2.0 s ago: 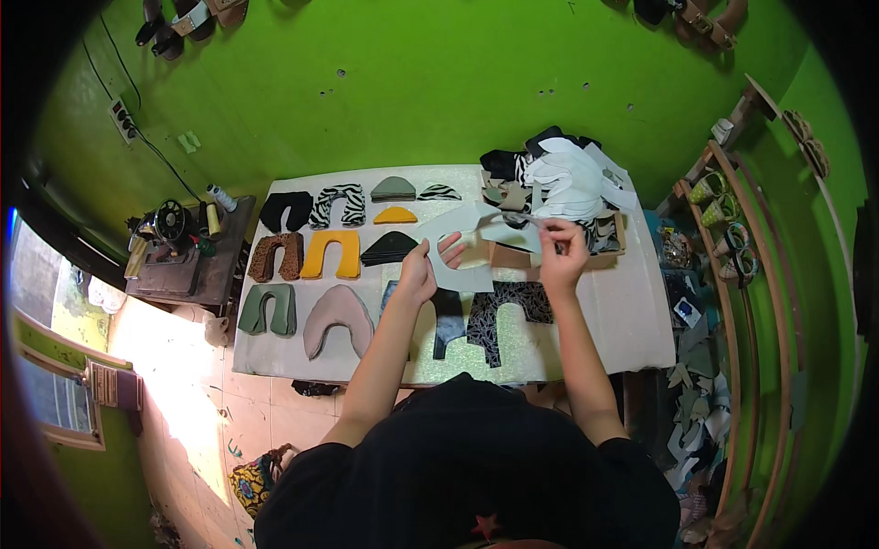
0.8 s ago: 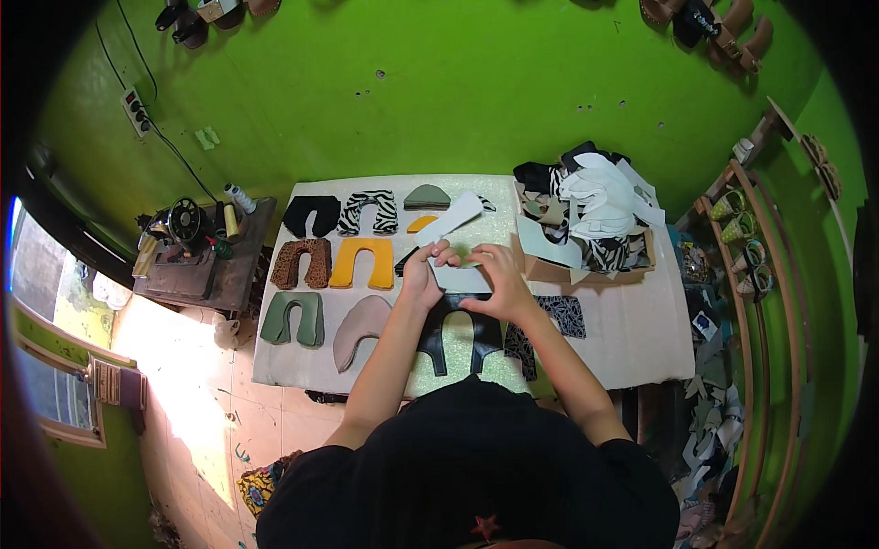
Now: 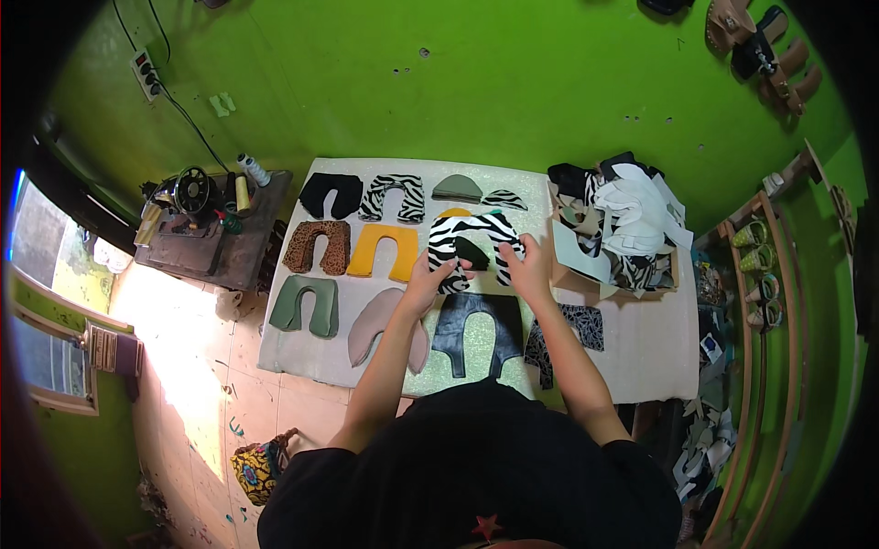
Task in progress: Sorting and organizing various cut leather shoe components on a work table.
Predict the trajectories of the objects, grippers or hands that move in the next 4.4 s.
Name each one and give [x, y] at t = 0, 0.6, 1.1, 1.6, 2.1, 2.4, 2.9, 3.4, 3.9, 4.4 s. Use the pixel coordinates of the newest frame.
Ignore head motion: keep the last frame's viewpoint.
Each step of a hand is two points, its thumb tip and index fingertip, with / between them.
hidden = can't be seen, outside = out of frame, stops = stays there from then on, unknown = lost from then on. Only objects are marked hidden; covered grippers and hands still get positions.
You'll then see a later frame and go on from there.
zebra-print U-shaped leather pieces: [472, 231] [447, 237] [400, 190] [393, 188] [396, 188] [400, 189] [392, 189] stops
left hand: [453, 260]/[455, 248] [430, 272]/[429, 252] [376, 212]/[374, 197] [374, 211]/[366, 190] [380, 216]/[380, 197] [395, 214]/[387, 191] [519, 250]/[520, 224] [617, 273]/[626, 263] [623, 289]/[623, 270] [625, 291]/[627, 273]
right hand: [499, 246]/[509, 238] [465, 255]/[489, 237] [430, 205]/[435, 194] [413, 208]/[425, 199] [409, 217]/[420, 205] [421, 231]/[427, 216] [514, 290]/[513, 282] [619, 291]/[620, 287] [675, 254]/[677, 249] [654, 241]/[663, 225]

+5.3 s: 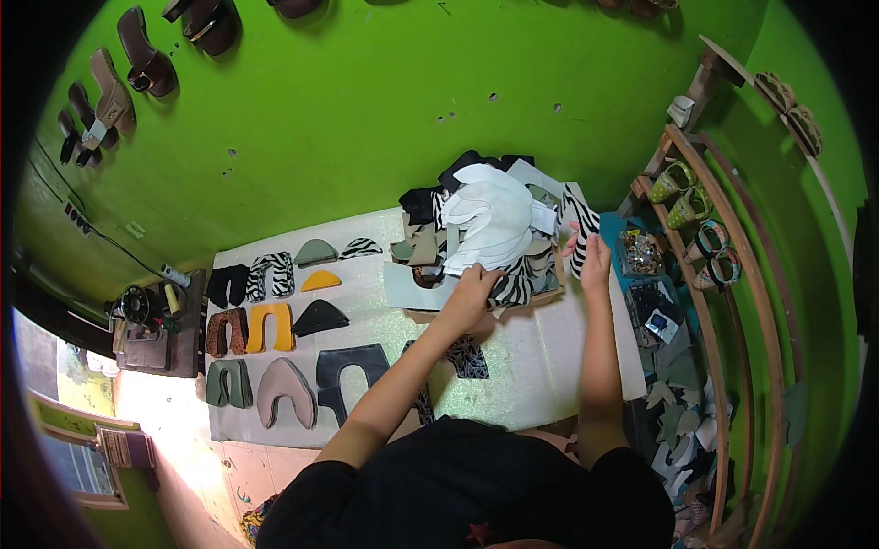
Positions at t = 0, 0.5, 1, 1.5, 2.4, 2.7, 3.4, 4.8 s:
zebra-print leather pieces with pale backing: [582, 224] [550, 239] [479, 265] [399, 304] [325, 345] [312, 342] [301, 334] [279, 292]
left hand: [489, 297]/[499, 274] [457, 266]/[460, 253] [434, 267]/[430, 251] [362, 309]/[386, 289] [313, 320]/[347, 317] [306, 321]/[341, 317] [299, 313]/[323, 318] [276, 312]/[278, 299]
right hand: [592, 231]/[571, 226] [546, 259]/[541, 248] [486, 302]/[497, 269] [430, 329]/[436, 310] [339, 372]/[337, 337] [323, 377]/[320, 342] [323, 376]/[311, 347] [306, 284]/[309, 272]

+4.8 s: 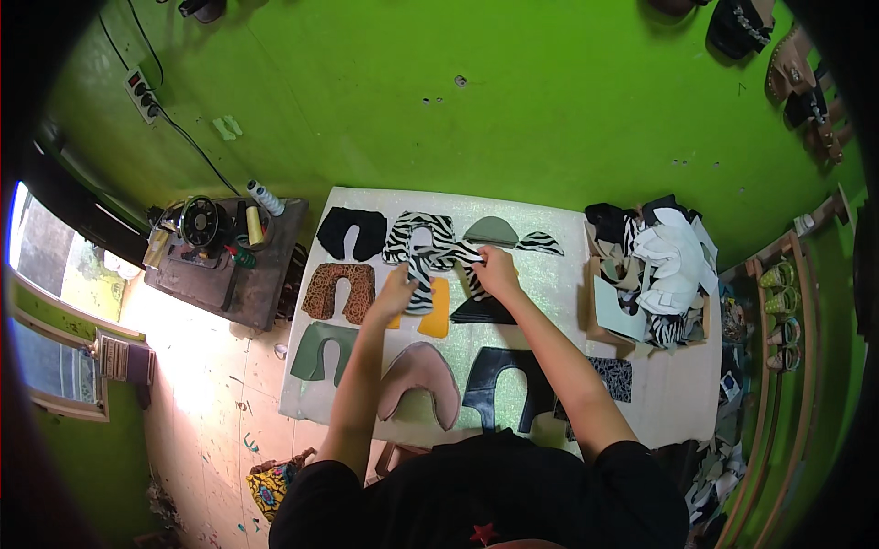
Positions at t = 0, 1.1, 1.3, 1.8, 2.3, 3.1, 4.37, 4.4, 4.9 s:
zebra-print leather pieces with pale backing: [439, 264] [427, 227] stops
zebra-print U-shaped leather upper: [666, 329] [666, 329] [666, 329] [666, 329] [666, 329] [668, 325] [652, 318] [652, 318] [648, 327]
left hand: [419, 283]/[423, 267] [412, 256]/[397, 232] [412, 256]/[399, 231] [419, 256]/[402, 233] [474, 309]/[468, 292] [623, 363]/[628, 351] [653, 305]/[655, 306] [651, 304]/[655, 303] [636, 305]/[645, 311]
right hand: [473, 263]/[479, 251] [432, 267]/[451, 240] [433, 269]/[451, 241] [442, 282]/[456, 255] [542, 350]/[546, 335] [659, 336]/[666, 326] [671, 339]/[676, 320] [673, 338]/[678, 320] [670, 312]/[678, 302]

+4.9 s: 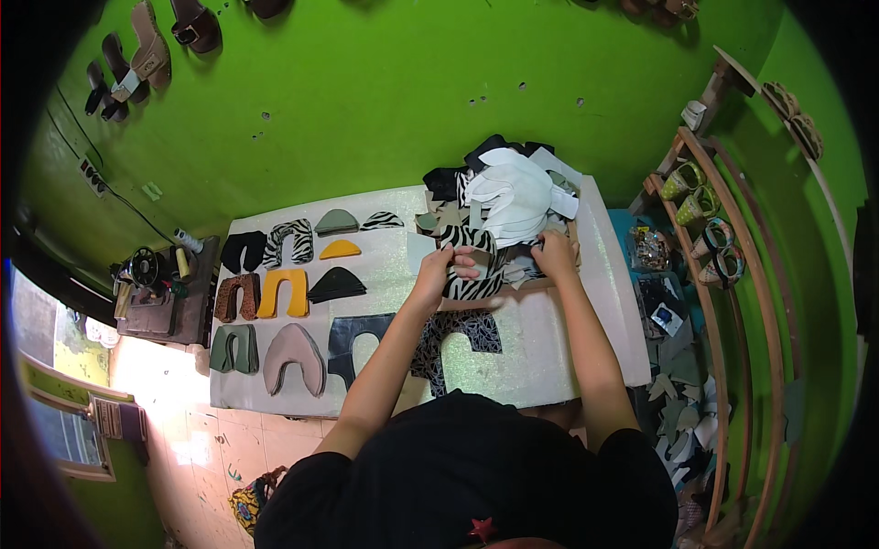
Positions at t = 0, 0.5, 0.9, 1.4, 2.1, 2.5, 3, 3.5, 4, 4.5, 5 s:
zebra-print U-shaped leather upper: [471, 264] [467, 271] [469, 280] [438, 280] [422, 298] [400, 325] [364, 329] [330, 315] [306, 303] [280, 257] [294, 233]
left hand: [449, 245]/[470, 250] [447, 249]/[466, 254] [453, 257]/[475, 260] [407, 248]/[446, 249] [409, 303]/[426, 282] [392, 307]/[419, 314] [361, 325]/[374, 326] [328, 297]/[336, 308] [300, 304]/[317, 313] [274, 277]/[283, 267] [282, 251]/[276, 241]
right hand: [532, 250]/[541, 238] [537, 207]/[540, 205] [540, 188]/[543, 174] [468, 311]/[454, 304] [493, 292]/[486, 278] [427, 305]/[417, 271] [381, 319]/[367, 283] [355, 309]/[346, 273] [329, 300]/[330, 290] [307, 245]/[313, 238] [312, 234]/[316, 218]

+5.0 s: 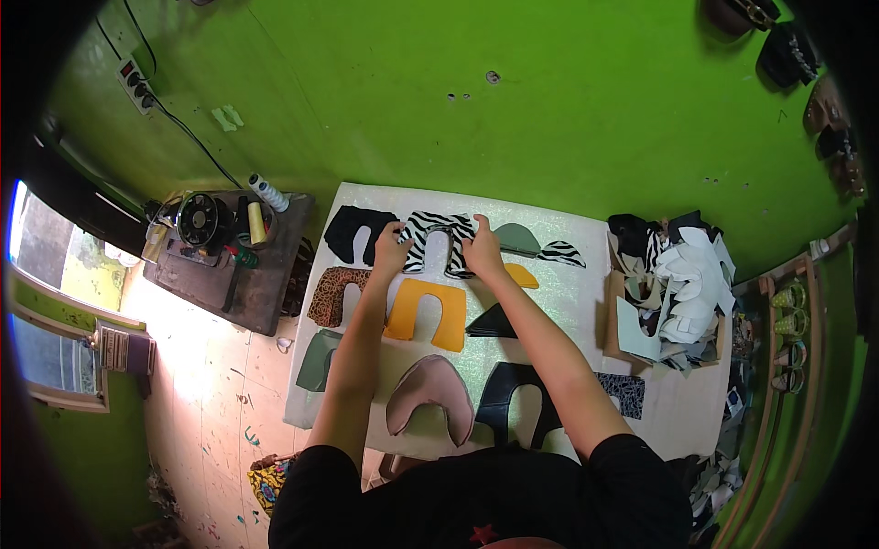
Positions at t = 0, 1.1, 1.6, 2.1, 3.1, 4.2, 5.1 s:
dusty-pink curved leather pieces: hidden hidden hidden hidden [687, 285] [684, 269] [684, 261]
left hand: [410, 243]/[402, 227] [422, 259]/[420, 236] [483, 296]/[477, 276] [594, 366]/[599, 346] [674, 350]/[675, 339] [701, 306]/[701, 279] [689, 260]/[686, 254]
right hand: [466, 238]/[473, 218] [448, 269]/[462, 245] [502, 339]/[506, 320] [629, 375]/[633, 368] [703, 319]/[708, 312] [695, 292]/[693, 288] [719, 260]/[721, 259]

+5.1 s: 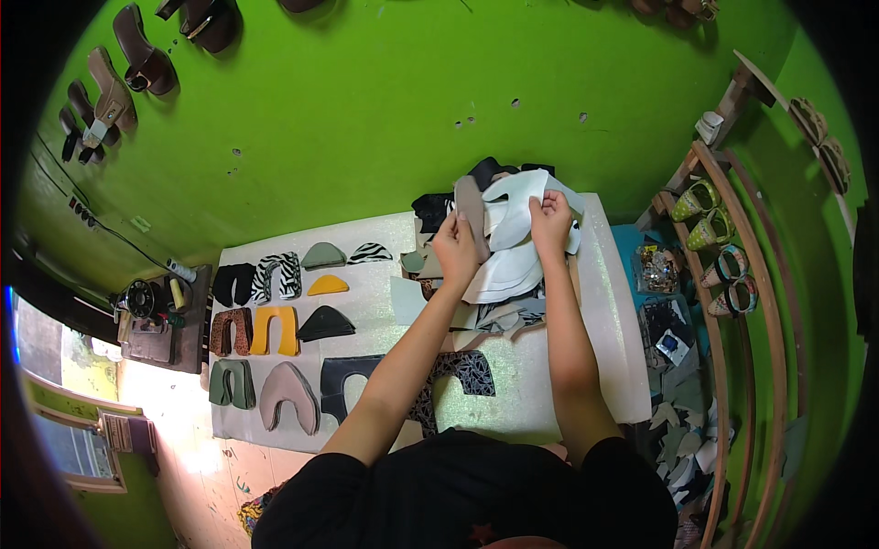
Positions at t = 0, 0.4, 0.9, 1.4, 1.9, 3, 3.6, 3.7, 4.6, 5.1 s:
dusty-pink curved leather pieces: [486, 217] [477, 227] [435, 306] [380, 356] [343, 362] [304, 364] [307, 347] [307, 348] [311, 366] [308, 374]
left hand: [462, 213]/[468, 208] [467, 223]/[474, 215] [407, 278]/[434, 274] [350, 342]/[393, 336] [286, 350]/[325, 335] [271, 355]/[314, 349] [270, 341]/[304, 326] [271, 344]/[304, 328] [264, 360]/[302, 351] [269, 379]/[312, 375]
right hand: [532, 197]/[538, 196] [478, 221]/[481, 209] [422, 309]/[420, 289] [415, 346]/[408, 309] [369, 382]/[371, 337] [356, 369]/[356, 331] [340, 377]/[346, 371] [345, 372]/[350, 370] [329, 395]/[337, 345] [330, 380]/[329, 353]

